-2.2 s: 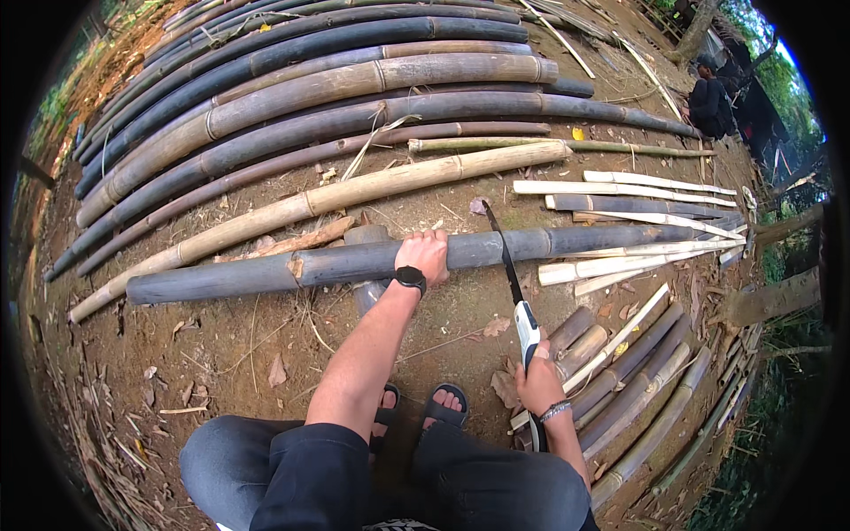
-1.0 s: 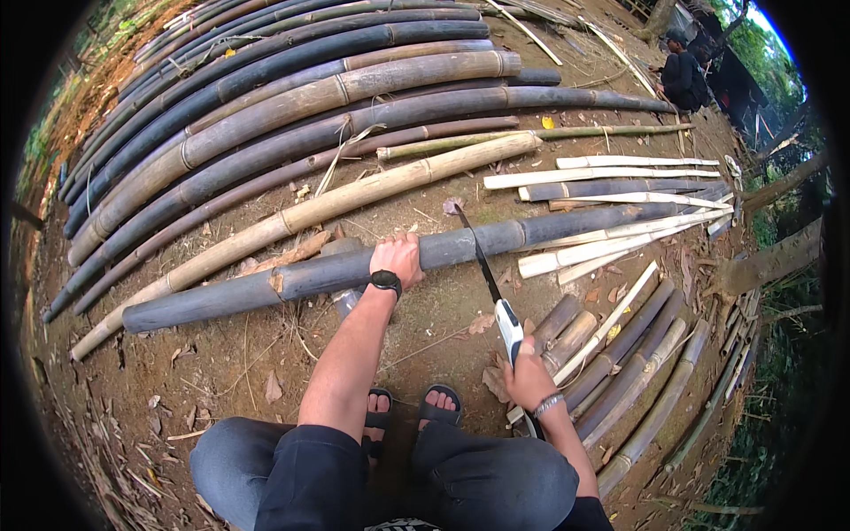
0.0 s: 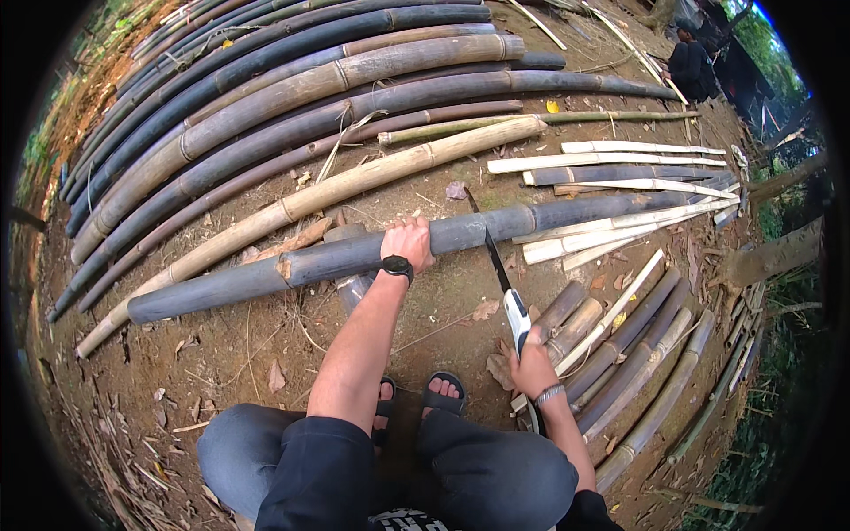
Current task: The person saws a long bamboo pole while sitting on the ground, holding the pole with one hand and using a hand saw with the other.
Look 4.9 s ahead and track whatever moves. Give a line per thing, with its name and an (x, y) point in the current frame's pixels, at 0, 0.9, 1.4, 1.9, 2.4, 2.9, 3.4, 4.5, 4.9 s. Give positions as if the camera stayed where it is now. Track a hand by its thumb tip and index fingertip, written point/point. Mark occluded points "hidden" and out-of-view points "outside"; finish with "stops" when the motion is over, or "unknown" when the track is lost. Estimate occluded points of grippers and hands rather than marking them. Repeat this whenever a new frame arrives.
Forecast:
hand saw with white and black handle: (513, 304) (515, 316) (503, 275) (519, 309) (503, 292) (514, 291) (506, 307) (491, 314) (460, 333)
long blue-grey bamboo pole: (444, 235) (450, 233) (448, 237) (449, 234) (443, 228) (456, 221) (452, 232) (441, 227) (416, 249)
left hand: (426, 253)/(418, 231) (434, 255)/(422, 228) (438, 265)/(422, 244) (438, 259)/(417, 235) (433, 248)/(409, 224) (443, 246)/(418, 221) (431, 259)/(418, 226) (413, 256)/(398, 225) (384, 284)/(364, 228)
right hand: (513, 342)/(531, 322) (510, 351)/(530, 341) (502, 311)/(520, 302) (509, 338)/(531, 322) (504, 335)/(523, 324) (509, 333)/(530, 323) (501, 348)/(519, 339) (487, 356)/(503, 343) (461, 373)/(475, 362)

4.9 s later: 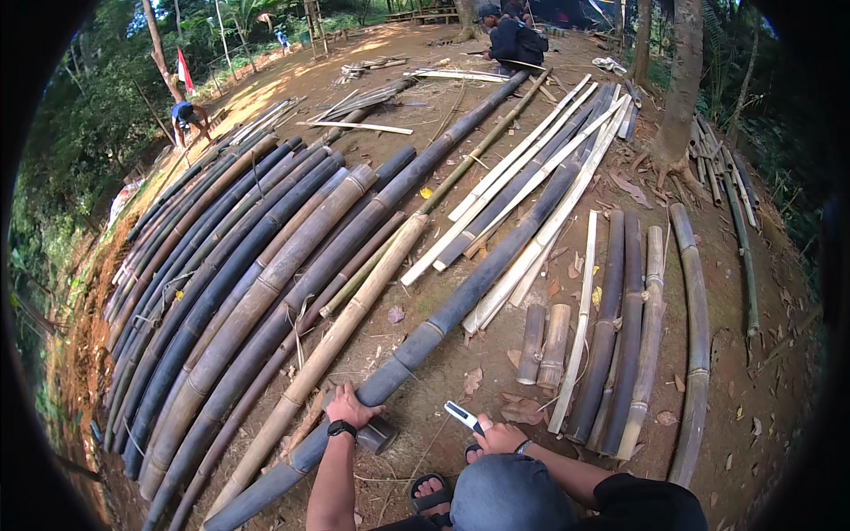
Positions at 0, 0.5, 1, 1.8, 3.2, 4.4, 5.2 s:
hand saw with white and black handle: (456, 412) (462, 412) (461, 407) (477, 396) (456, 379) (476, 399) (462, 381)
left hand: (381, 413)/(344, 384) (313, 481)/(285, 456) (315, 482)/(288, 464) (328, 472)/(293, 443) (409, 388)/(386, 367) (401, 389)/(381, 378) (404, 384)/(387, 379)
right hand: (476, 437)/(484, 423) (479, 435)/(487, 421) (479, 431)/(487, 417) (492, 423)/(499, 406) (477, 408)/(484, 392) (487, 418)/(495, 400) (488, 407)/(493, 385)

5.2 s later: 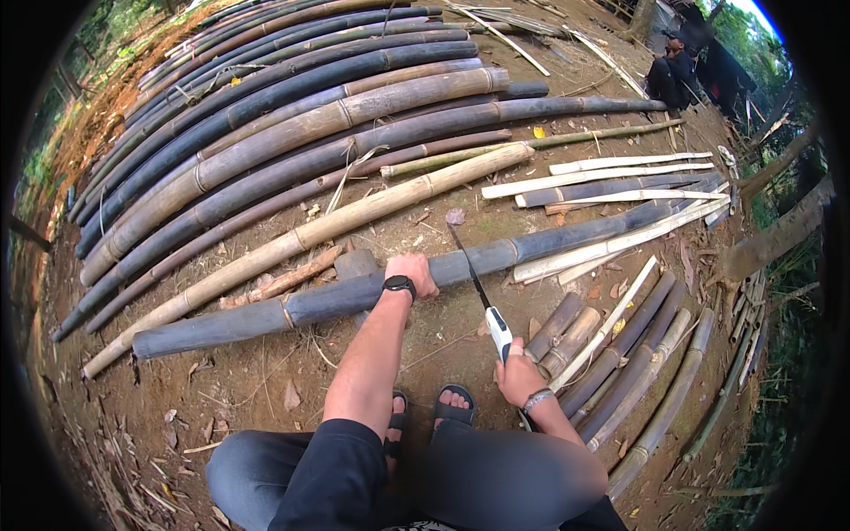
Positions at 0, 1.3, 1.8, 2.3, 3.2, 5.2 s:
hand saw with white and black handle: (495, 321) (508, 317) (505, 323) (508, 321) (501, 297) (511, 325)
right hand: (504, 362)/(520, 343) (512, 353)/(530, 331) (508, 365)/(529, 343) (511, 361)/(529, 345) (506, 343)/(524, 328) (513, 353)/(528, 340)

